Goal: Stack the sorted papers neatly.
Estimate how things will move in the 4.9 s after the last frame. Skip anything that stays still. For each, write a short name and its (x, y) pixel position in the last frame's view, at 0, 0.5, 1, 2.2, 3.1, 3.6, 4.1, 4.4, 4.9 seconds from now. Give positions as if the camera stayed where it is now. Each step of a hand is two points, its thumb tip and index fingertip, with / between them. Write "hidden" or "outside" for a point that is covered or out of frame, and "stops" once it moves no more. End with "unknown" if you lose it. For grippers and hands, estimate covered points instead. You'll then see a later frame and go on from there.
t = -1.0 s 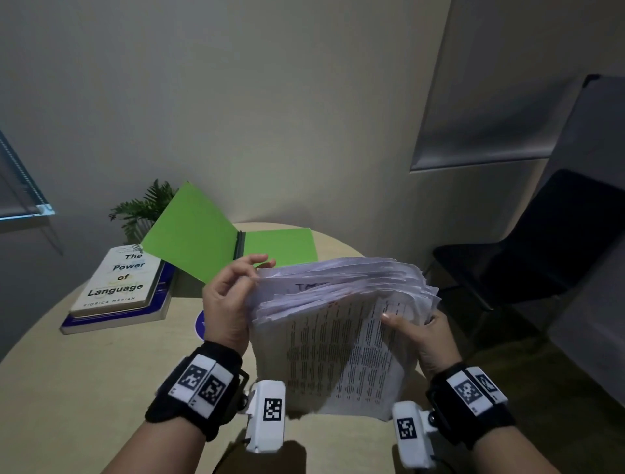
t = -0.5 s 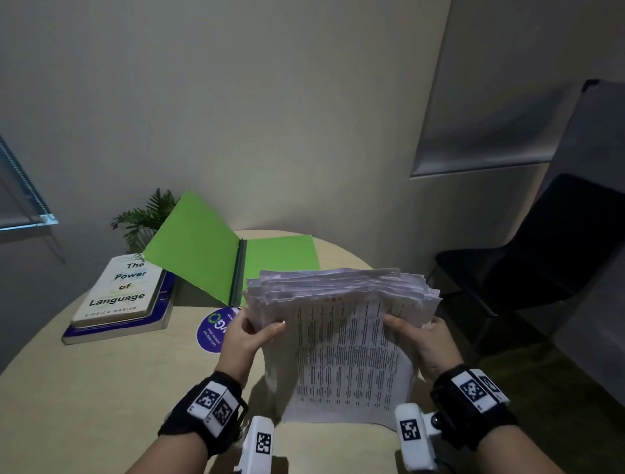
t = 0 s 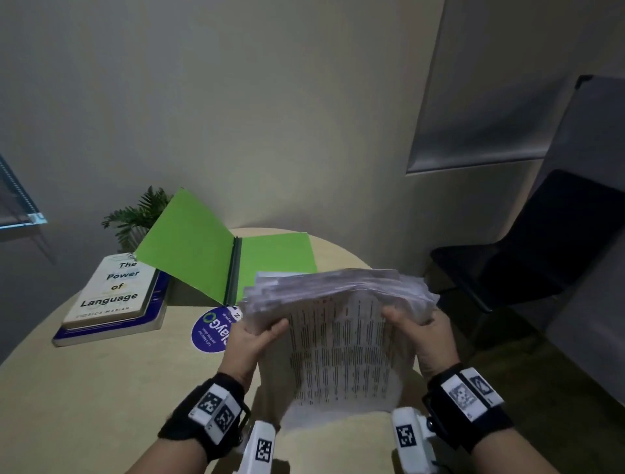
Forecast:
stack of printed white papers: (338, 348) (342, 353) (342, 351) (337, 342) (339, 338) (343, 326) (351, 325) (335, 325) (300, 281)
left hand: (287, 336)/(284, 309) (294, 353)/(292, 314) (295, 344)/(290, 306) (287, 292)/(290, 286) (292, 341)/(284, 316) (295, 317)/(282, 299) (315, 358)/(311, 353) (306, 348)/(301, 344) (276, 323)/(269, 310)
right hand: (384, 310)/(389, 294) (404, 282)/(398, 284) (374, 315)/(378, 262) (370, 335)/(382, 309) (372, 330)/(378, 319) (369, 334)/(381, 331) (361, 366)/(373, 371) (364, 361)/(364, 349) (330, 326)/(325, 300)

